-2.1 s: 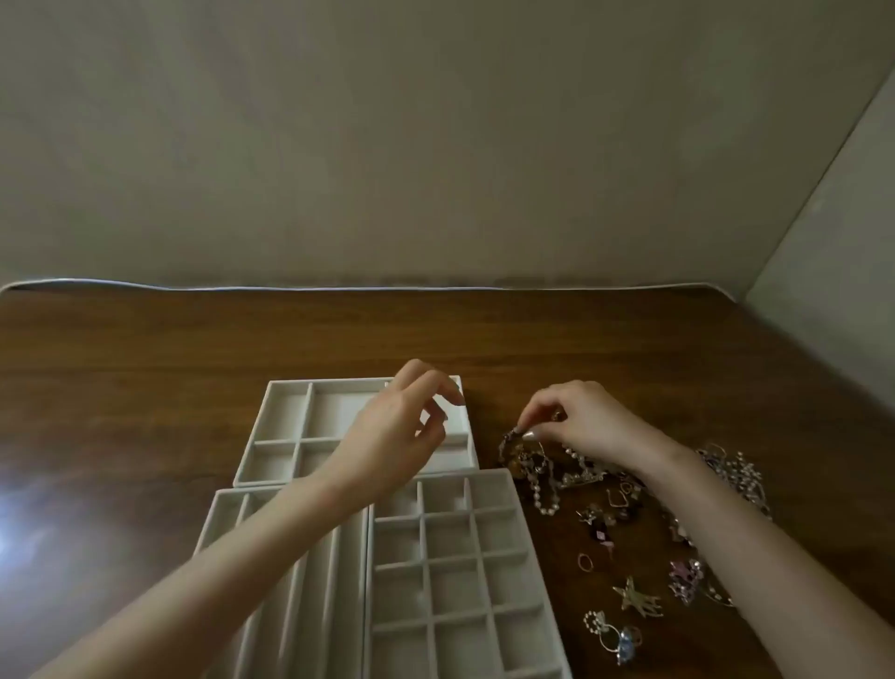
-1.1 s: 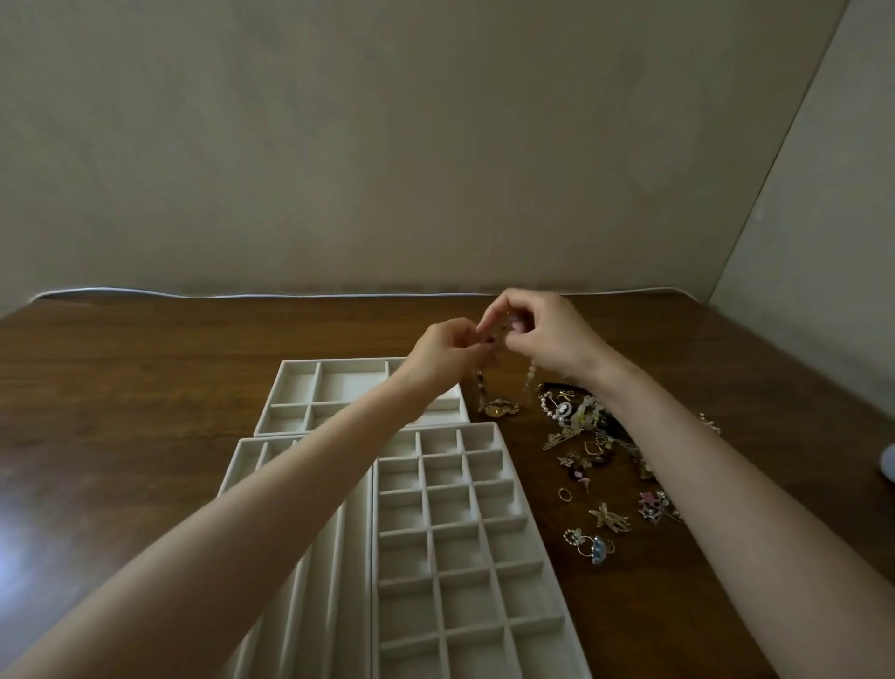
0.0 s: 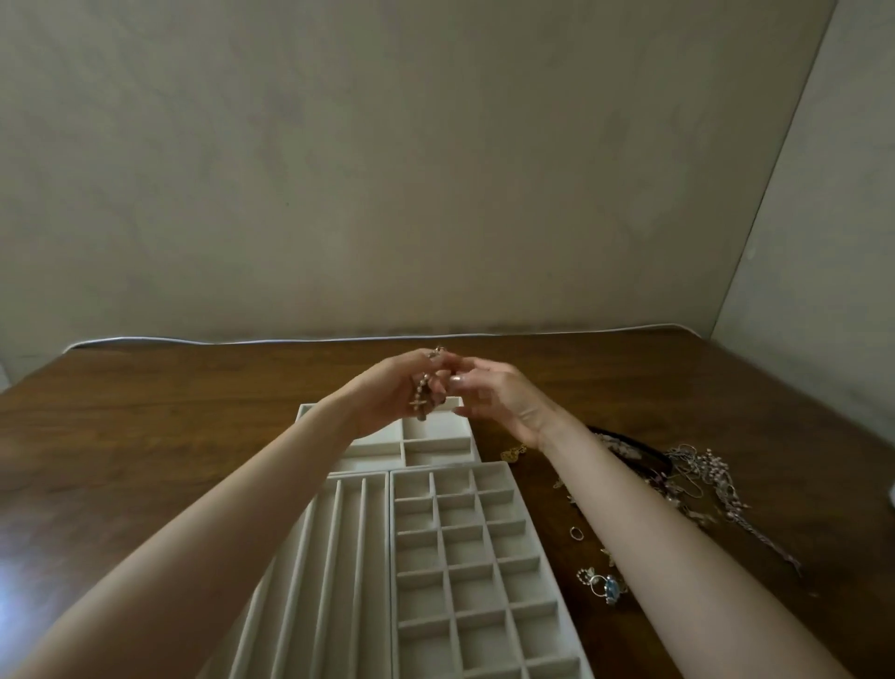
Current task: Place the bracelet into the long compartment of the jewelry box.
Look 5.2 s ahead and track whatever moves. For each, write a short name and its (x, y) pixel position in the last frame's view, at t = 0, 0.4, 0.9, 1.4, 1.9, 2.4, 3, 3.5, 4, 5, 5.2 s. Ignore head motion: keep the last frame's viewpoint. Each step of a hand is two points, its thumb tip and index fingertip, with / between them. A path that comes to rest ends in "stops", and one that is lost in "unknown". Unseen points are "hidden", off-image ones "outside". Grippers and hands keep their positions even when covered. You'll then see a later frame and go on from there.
multicolored bead bracelet: (425, 388) (437, 421) (452, 438) stops
white pearl bracelet: (557, 447) (562, 446) (568, 444) (594, 450) (583, 426) (563, 429) (450, 431) (385, 439) (391, 453) stops
silver rhinestone hair clip: (570, 474) (570, 474) (570, 474) (570, 474) (570, 474) (570, 474) (570, 474) (570, 474) (570, 474) (481, 431) (449, 427)
left hand: (443, 362)/(460, 370) (432, 398)/(427, 392) (495, 420)/(499, 419) (536, 442)/(540, 444) (573, 394)/(564, 388) (541, 388)/(538, 420) (442, 358)/(442, 376) (384, 417)/(372, 428) (478, 384)/(488, 383) (466, 424)/(471, 406) (436, 423)/(432, 424)
right hand: (449, 380)/(435, 370) (453, 388)/(455, 384) (589, 451)/(574, 443) (613, 418)/(605, 412) (564, 349)/(546, 339) (529, 335)/(518, 326) (485, 380)/(475, 367) (512, 388)/(498, 380) (575, 400)/(560, 390) (488, 423)/(483, 421) (462, 419)/(455, 420)

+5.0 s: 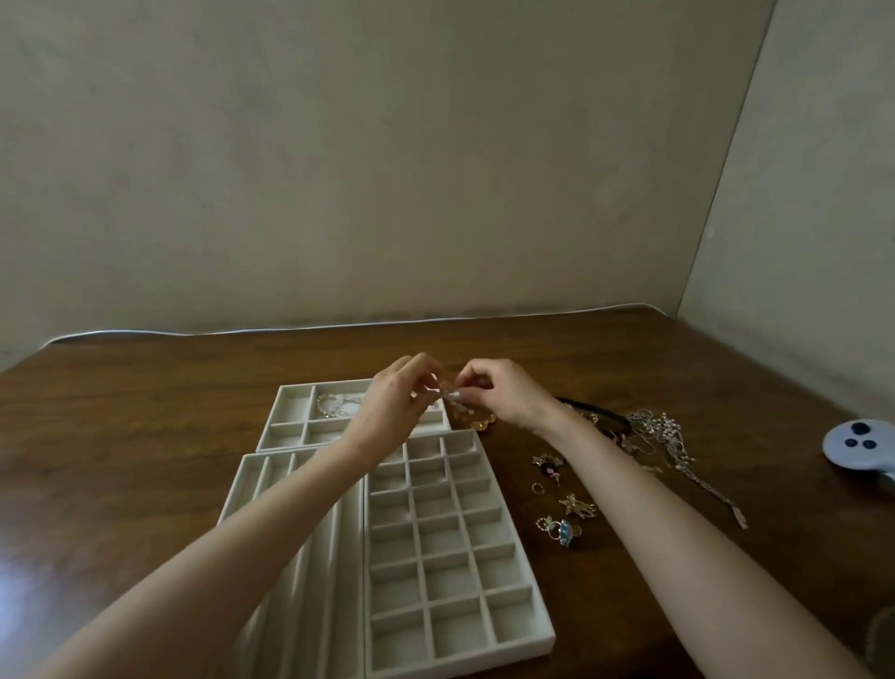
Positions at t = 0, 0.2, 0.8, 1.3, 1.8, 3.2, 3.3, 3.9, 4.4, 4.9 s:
silver rhinestone hair clip: (450, 400) (420, 398) (414, 426) stops
gold hair clip: (482, 423) (482, 423) (482, 423) (481, 425) (472, 414) (341, 433) stops
blue flower ornament: (565, 532) (565, 532) (565, 532) (565, 532) (565, 532) (565, 532) (565, 532) (565, 532) (567, 526) (498, 438)
left hand: (436, 395)/(440, 378) (408, 396)/(404, 396) (396, 419)/(388, 422) (410, 419)/(407, 410) (409, 396)/(408, 394) (347, 427)/(341, 424) (350, 420)/(344, 414) (505, 434)/(503, 426) (582, 545)/(574, 506) (506, 429)/(499, 425)
right hand: (455, 393)/(451, 391) (432, 391)/(426, 392) (488, 397)/(478, 393) (480, 430)/(475, 420) (476, 417)/(474, 408) (468, 377)/(459, 376) (468, 378)/(459, 377) (503, 389)/(496, 390) (541, 417)/(535, 417) (515, 404)/(509, 405)

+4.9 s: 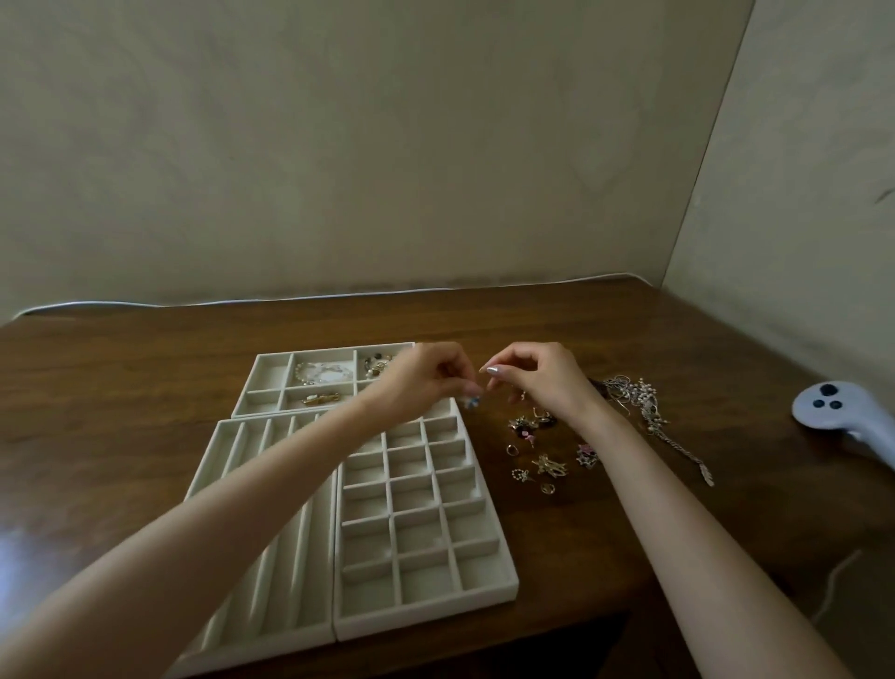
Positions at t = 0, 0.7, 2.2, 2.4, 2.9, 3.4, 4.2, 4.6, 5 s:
blue flower ornament: (471, 400) (260, 396) (260, 406) stops
starfish hair clip: (548, 466) (548, 466) (549, 462) (524, 461) (520, 445) (420, 367) (276, 365) (281, 364) (269, 366)
left hand: (480, 392)/(473, 388) (267, 391)/(274, 387) (550, 464)/(549, 434) (530, 440)/(532, 424) (529, 455)/(533, 432) (434, 370)/(424, 363) (270, 354)/(273, 353) (270, 354)/(278, 349) (388, 357)/(387, 347)
right hand: (491, 368)/(485, 370) (430, 362)/(422, 364) (537, 385)/(526, 386) (526, 382)/(518, 382) (513, 383)/(505, 383) (489, 366)/(481, 369) (398, 365)/(391, 367) (405, 366)/(399, 369) (479, 372)/(469, 366)

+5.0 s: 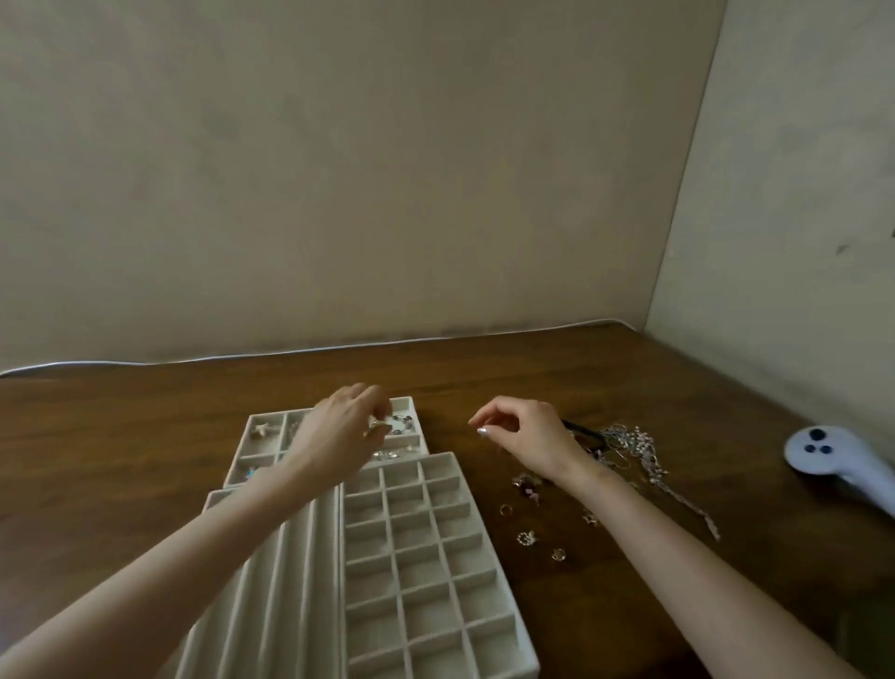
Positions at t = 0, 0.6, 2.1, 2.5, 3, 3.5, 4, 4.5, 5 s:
white butterfly ornament: hidden (592, 469) (481, 434) (450, 431) (374, 412) (261, 434) (257, 442) stops
small dark metal charm: hidden hidden (488, 421) (470, 418) (475, 455) stops
left hand: (389, 417)/(388, 406) (554, 479)/(557, 460) (486, 437)/(477, 414) (450, 439)/(446, 418) (381, 416)/(374, 406) (268, 437)/(261, 432) (248, 413)/(249, 413) (427, 440)/(429, 436) (483, 427)/(483, 423)
right hand: (481, 429)/(471, 423) (595, 482)/(595, 466) (490, 416)/(486, 414) (467, 401)/(461, 397) (468, 441)/(462, 435) (472, 435)/(467, 433) (474, 433)/(469, 431) (490, 420)/(482, 417) (525, 422)/(527, 420)

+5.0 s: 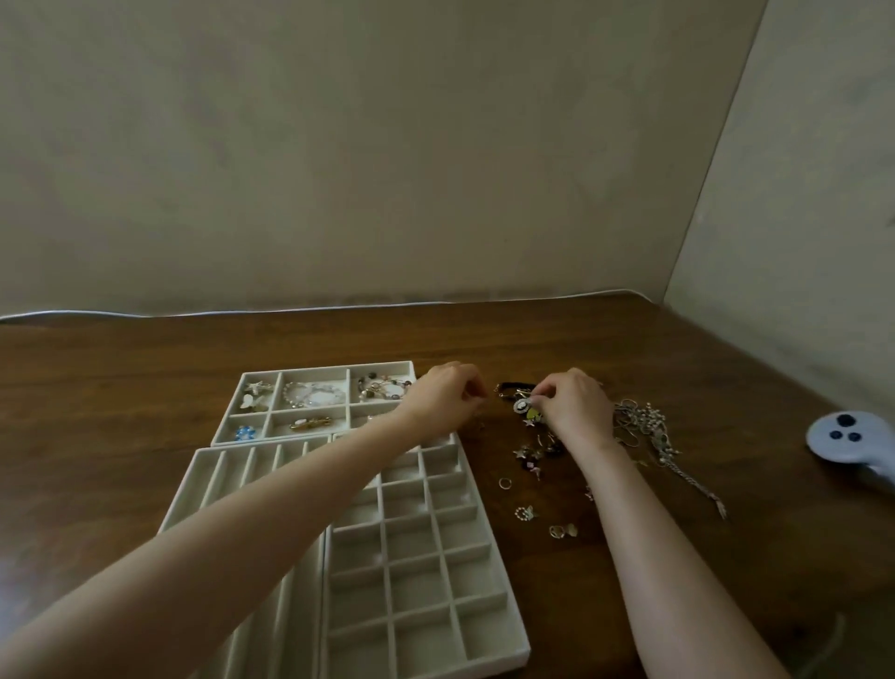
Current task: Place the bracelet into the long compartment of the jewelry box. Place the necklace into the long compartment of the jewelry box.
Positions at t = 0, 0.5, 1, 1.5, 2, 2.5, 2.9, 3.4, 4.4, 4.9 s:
black choker band: (519, 389) (524, 390) (524, 362) (473, 347) (395, 404) (294, 517) (301, 581) (296, 595) stops
silver necklace with pink star: (601, 492) (601, 492) (601, 492) (601, 492) (601, 492) (601, 492) (601, 492) (601, 477) (601, 455) (581, 431)
left hand: (485, 395)/(486, 392) (504, 391)/(505, 383) (477, 335)/(475, 333) (420, 340)/(419, 336) (338, 430)/(335, 426) (315, 629)/(325, 622) (320, 498)/(322, 509) (377, 450)/(380, 443) (454, 435)/(457, 439) (464, 441)/(465, 445)
right hand: (529, 392)/(532, 390) (531, 387)/(530, 388) (549, 365)/(558, 363) (521, 358)/(520, 345) (454, 393)/(452, 382) (313, 455)/(309, 437) (313, 466)/(300, 444) (412, 432)/(406, 428) (569, 400)/(577, 408) (557, 351)/(564, 360)

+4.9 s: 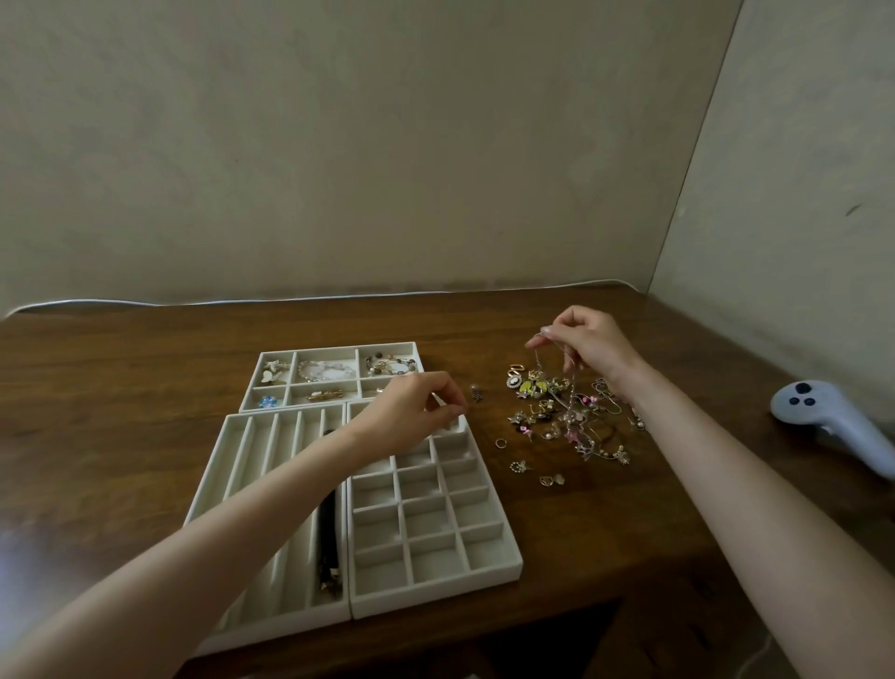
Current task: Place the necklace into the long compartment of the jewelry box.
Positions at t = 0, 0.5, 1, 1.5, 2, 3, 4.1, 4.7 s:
silver necklace with pink star: (566, 393) (555, 345) (507, 345) (456, 349) (467, 366) (451, 366) (360, 349) (290, 466)
left hand: (464, 404)/(466, 408) (473, 397)/(473, 391) (492, 328)/(482, 292) (440, 289)/(452, 296) (442, 292)/(453, 284) (434, 280)/(431, 272) (349, 413)/(344, 418) (326, 537)/(297, 526)
right hand: (546, 327)/(552, 335) (541, 281)/(546, 289) (493, 285)/(503, 291) (476, 330)/(474, 323) (444, 340)/(433, 329) (440, 299)/(432, 304) (406, 268)/(398, 277) (312, 355)/(309, 367)

